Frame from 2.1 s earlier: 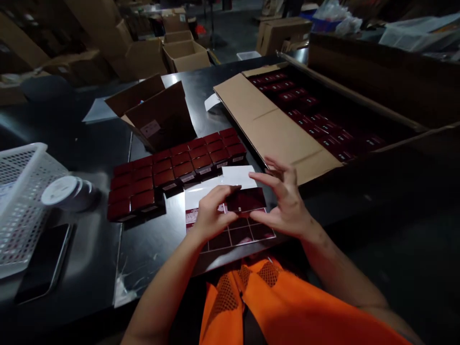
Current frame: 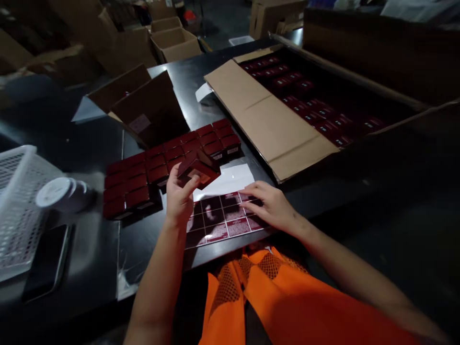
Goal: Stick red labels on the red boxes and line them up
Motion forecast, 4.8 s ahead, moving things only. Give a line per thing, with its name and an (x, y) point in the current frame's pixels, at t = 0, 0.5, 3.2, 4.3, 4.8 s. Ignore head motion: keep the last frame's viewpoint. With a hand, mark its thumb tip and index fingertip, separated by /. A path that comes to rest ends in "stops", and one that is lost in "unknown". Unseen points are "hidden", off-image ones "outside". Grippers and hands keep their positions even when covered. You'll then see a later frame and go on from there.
sheet of red labels: (219, 209) (236, 207) (302, 195) stops
left hand: (199, 175)/(188, 164) (203, 186)/(189, 165) unknown
right hand: (241, 202)/(237, 192) (222, 198)/(222, 160) (277, 204)/(283, 196) (276, 199)/(286, 196) (291, 209)/(297, 199)

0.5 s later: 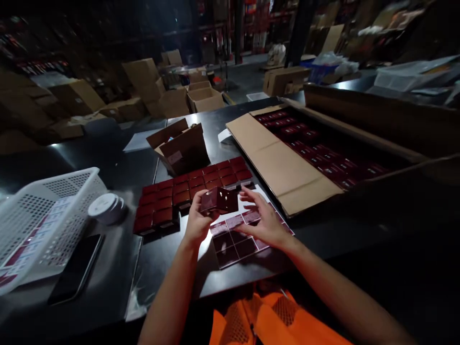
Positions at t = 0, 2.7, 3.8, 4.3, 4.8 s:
sheet of red labels: (246, 230) (303, 228) stops
right hand: (234, 225)/(236, 191) (287, 240)/(292, 232) (286, 234)/(295, 232) (301, 246)/(306, 236) (312, 243)/(313, 238)

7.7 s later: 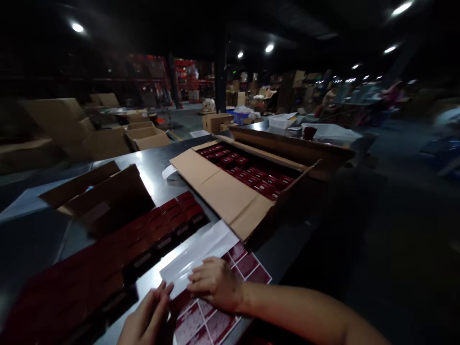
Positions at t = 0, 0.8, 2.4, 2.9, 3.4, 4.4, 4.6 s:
red label: hidden (181, 292) (239, 155) (253, 171) (238, 179) (192, 203) (190, 205)
right hand: (189, 293)/(191, 288) (189, 284)/(184, 282) (256, 161)/(254, 156) (276, 166)/(261, 173) unknown

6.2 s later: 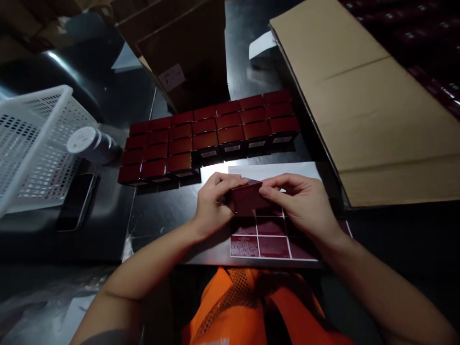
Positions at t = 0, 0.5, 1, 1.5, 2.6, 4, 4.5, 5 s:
small red box: (246, 198) (245, 198) (239, 188) (246, 192) (239, 185) (259, 214) (258, 217) (261, 226)
red label: (249, 198) (249, 198) (239, 186) (243, 177) (236, 173) hidden hidden hidden
red label: (271, 208) (271, 208) (271, 208) (271, 208) (271, 208) (369, 150) (314, 222) (265, 234)
left hand: (245, 197)/(248, 182) (245, 198)/(248, 183) (253, 203)/(239, 178) (256, 195)/(251, 173) (248, 193)/(237, 172) (255, 242)/(246, 197) (258, 225)/(261, 202) (258, 226)/(270, 211)
right hand: (258, 189)/(262, 188) (256, 188)/(261, 187) (278, 166)/(317, 156) (289, 214)/(282, 199) (276, 214)/(270, 211) (278, 260)/(373, 188) (335, 243)/(362, 232) (279, 227)/(283, 221)

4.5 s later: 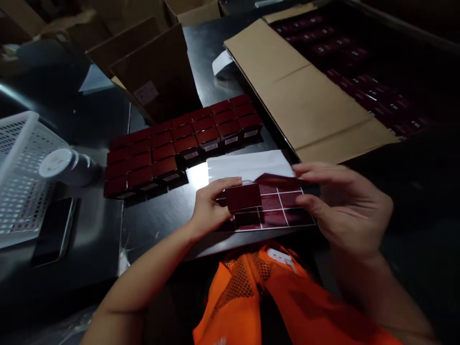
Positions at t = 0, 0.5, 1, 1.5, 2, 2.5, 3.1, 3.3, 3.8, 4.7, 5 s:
small red box: (242, 197) (244, 203) (245, 203) (246, 203) (245, 194) (190, 161) stops
sheet of red labels: (259, 192) (259, 192) (259, 192) (259, 192) (259, 192) (265, 214) (252, 208) (262, 215) stops
red label: (275, 179) (246, 202) (246, 202) (247, 202) (245, 194) hidden hidden hidden hidden hidden hidden
red label: hidden hidden hidden hidden hidden hidden (264, 201) (264, 201) (264, 201) outside outside
left hand: (243, 204)/(242, 184) (243, 204)/(249, 188) (243, 205)/(249, 188) (244, 205)/(248, 189) (253, 211)/(241, 177) (262, 234)/(253, 209) (252, 226)/(243, 198) (256, 228)/(249, 186) (253, 220)/(250, 192) (247, 196)/(252, 189) (259, 231)/(257, 190)
right hand: (290, 190)/(302, 176) (255, 193)/(258, 190) (254, 193)/(257, 190) (252, 192)/(255, 187) (259, 197)/(252, 175) (199, 165)/(188, 150) (274, 188)/(272, 172) (287, 207)/(278, 189) (279, 203)/(269, 197) (304, 56)/(344, 3) (326, 48)/(347, 13)

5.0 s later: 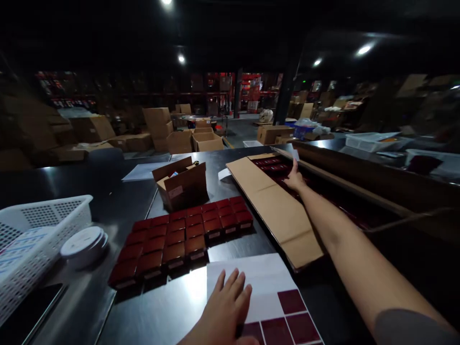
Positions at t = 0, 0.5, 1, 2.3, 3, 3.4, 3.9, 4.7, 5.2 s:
small red box: hidden hidden (225, 249) (222, 267) (220, 269) (223, 269) (226, 272) (225, 272) (220, 270)
red label: (295, 154) (303, 156) (240, 207) (234, 221) (236, 219) (244, 254) (228, 269) (226, 269) (219, 268)
left hand: outside/(251, 285) (252, 329)/(254, 288) (228, 276)/(209, 237) (230, 279)/(218, 254) (231, 282)/(221, 253) (228, 274)/(221, 256) (220, 274)/(224, 259) (222, 273)/(224, 259) (233, 287)/(221, 265)
right hand: (280, 178)/(285, 166) (284, 169)/(292, 163) (235, 249)/(238, 211) (233, 278)/(240, 227) (235, 275)/(242, 226) (245, 241)/(246, 241) (230, 257)/(232, 257) (230, 258)/(231, 258) (254, 241)/(256, 225)

